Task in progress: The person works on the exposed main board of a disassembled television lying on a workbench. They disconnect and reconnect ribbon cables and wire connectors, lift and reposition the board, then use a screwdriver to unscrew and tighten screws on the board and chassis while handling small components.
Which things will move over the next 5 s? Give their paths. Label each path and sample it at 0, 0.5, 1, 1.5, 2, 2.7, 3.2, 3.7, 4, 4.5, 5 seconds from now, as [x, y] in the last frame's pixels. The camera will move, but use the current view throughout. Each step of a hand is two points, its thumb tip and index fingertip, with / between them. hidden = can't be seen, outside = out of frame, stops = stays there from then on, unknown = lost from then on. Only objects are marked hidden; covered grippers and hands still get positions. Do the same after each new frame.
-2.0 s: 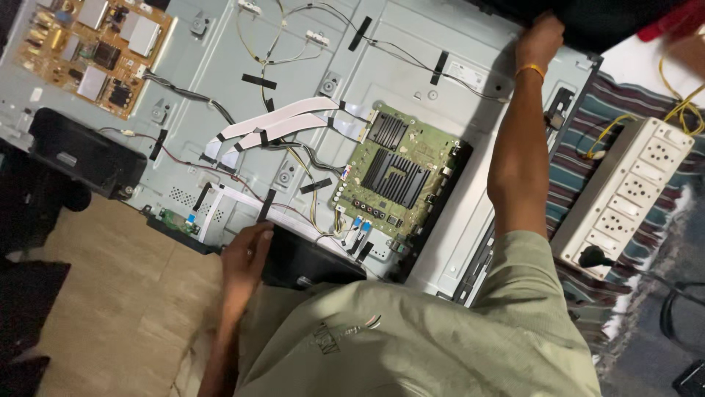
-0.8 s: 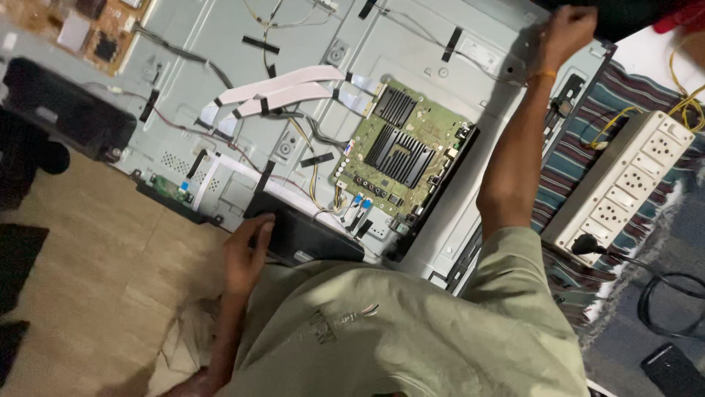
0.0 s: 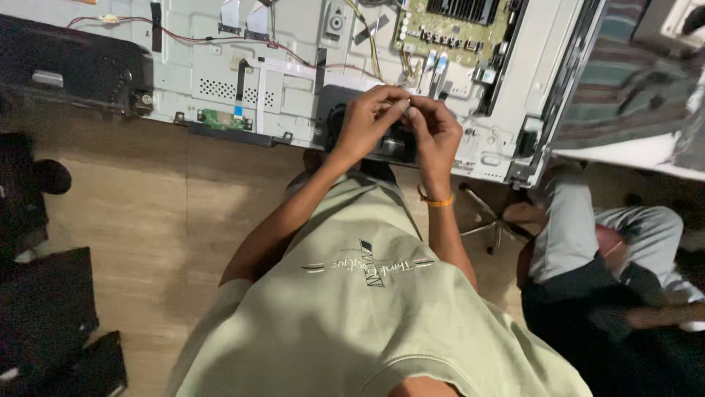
thin grey wire: [491, 130] [491, 130] [491, 130] [491, 130] [491, 130] [491, 130] [491, 130] [491, 130] [491, 130] [491, 130] [479, 142]
left hand: [403, 104]/[407, 97] [321, 134]/[327, 130] [266, 125]/[276, 124] [270, 128]/[280, 128] [319, 169]/[323, 166] [344, 178]/[343, 172] [339, 169]/[338, 164] [303, 146]/[297, 138] [280, 147]/[261, 123] [267, 148]/[251, 137] [314, 160]/[307, 143]
right hand: [413, 109]/[412, 101] [344, 179]/[344, 176] [401, 186]/[405, 180] [335, 200]/[337, 190] [391, 154]/[410, 140] [399, 142]/[417, 126] [400, 143]/[417, 128] [404, 143]/[421, 127] [403, 144]/[419, 127] [386, 155]/[404, 139] [365, 165]/[384, 150]

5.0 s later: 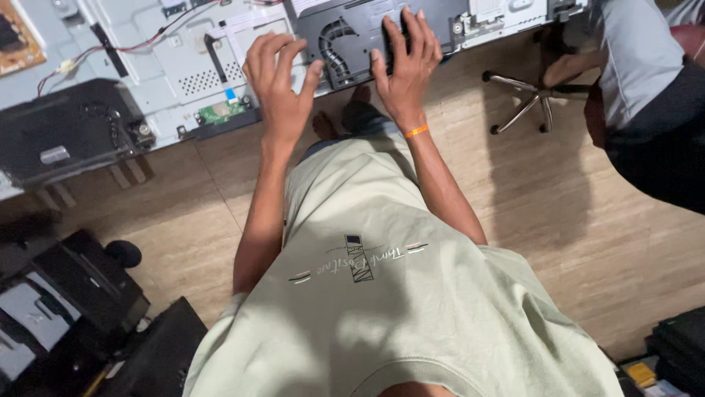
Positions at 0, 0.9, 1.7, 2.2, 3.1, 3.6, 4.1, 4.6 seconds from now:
left hand: [318, 66]/[301, 48] [352, 32]/[339, 12] [350, 25]/[337, 11] [349, 23]/[337, 9] [347, 29]/[336, 14] stops
right hand: [374, 51]/[389, 19] [475, 3]/outside [468, 3]/outside outside outside outside outside outside

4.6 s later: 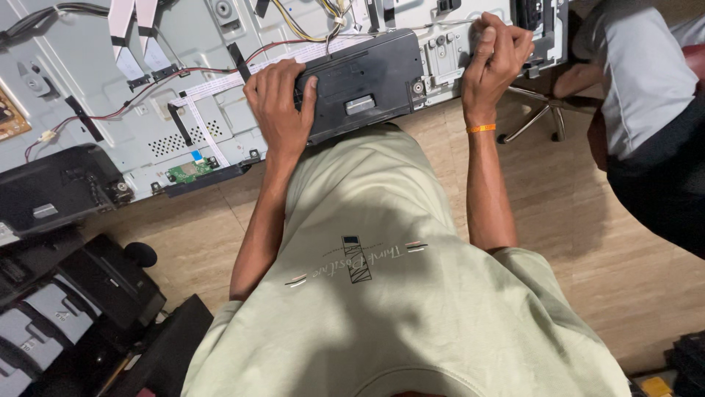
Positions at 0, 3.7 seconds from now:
left hand: [314, 79]/[301, 68] outside

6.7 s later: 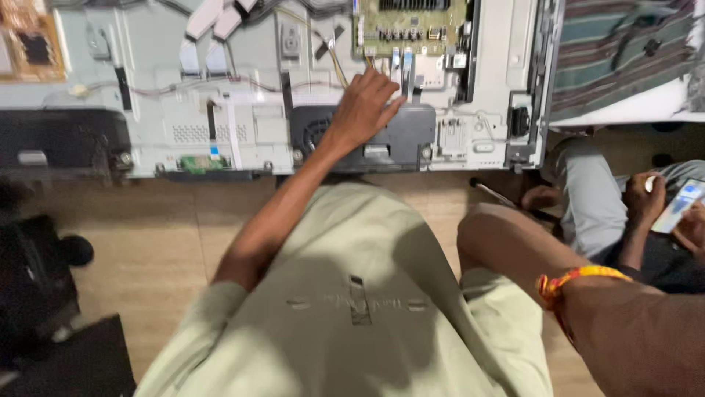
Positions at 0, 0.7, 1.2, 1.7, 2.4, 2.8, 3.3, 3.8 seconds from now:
red and black speaker wire with white connector: [331, 90] [331, 90] [331, 90] [355, 85] [357, 95] stops
left hand: [399, 102]/[394, 92] [397, 103]/[389, 95] [395, 93]/[392, 83] [353, 66]/[359, 62] [345, 62]/[355, 62] [346, 63]/[354, 62] [347, 62]/[355, 63] [351, 61]/[359, 59]

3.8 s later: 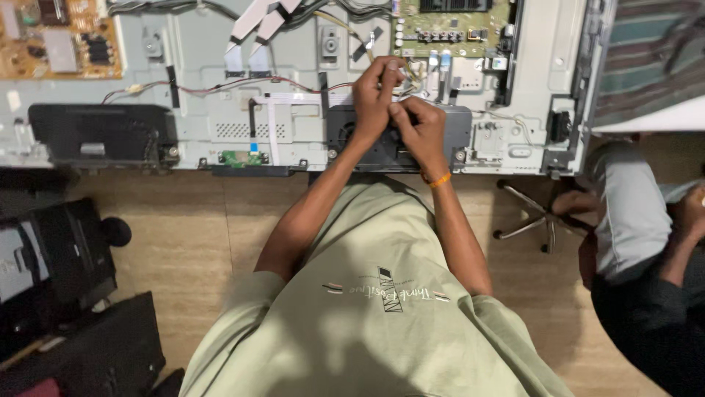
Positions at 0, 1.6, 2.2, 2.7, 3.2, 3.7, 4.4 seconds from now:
red and black speaker wire with white connector: [399, 95] [402, 101] [371, 101] [385, 100] [416, 105] [417, 84] [417, 84]
right hand: [393, 104]/[396, 112] [421, 88]/[410, 102] [427, 79]/[416, 94] [418, 88]/[407, 99] [409, 93]/[399, 104] [463, 102]/[444, 106] [508, 126]/[475, 116]

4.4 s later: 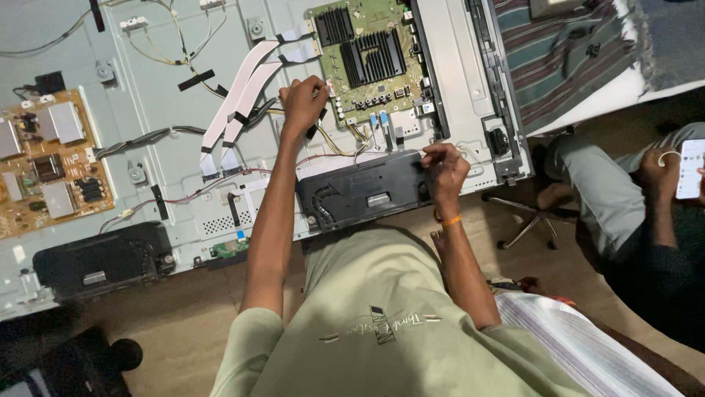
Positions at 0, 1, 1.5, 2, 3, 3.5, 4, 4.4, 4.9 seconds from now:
left hand: [329, 87]/[326, 91] [329, 86]/[325, 90] [339, 87]/[328, 76] [376, 137]/[368, 121] [369, 136]/[374, 116] [367, 138]/[378, 116] [361, 140]/[371, 122] stops
right hand: [456, 151]/[428, 150] [408, 138]/[411, 139] [389, 134]/[395, 120] [390, 134]/[392, 115] [376, 125]/[384, 126] [375, 123]/[383, 127] [370, 130]/[376, 132] [389, 115]/[388, 113] outside

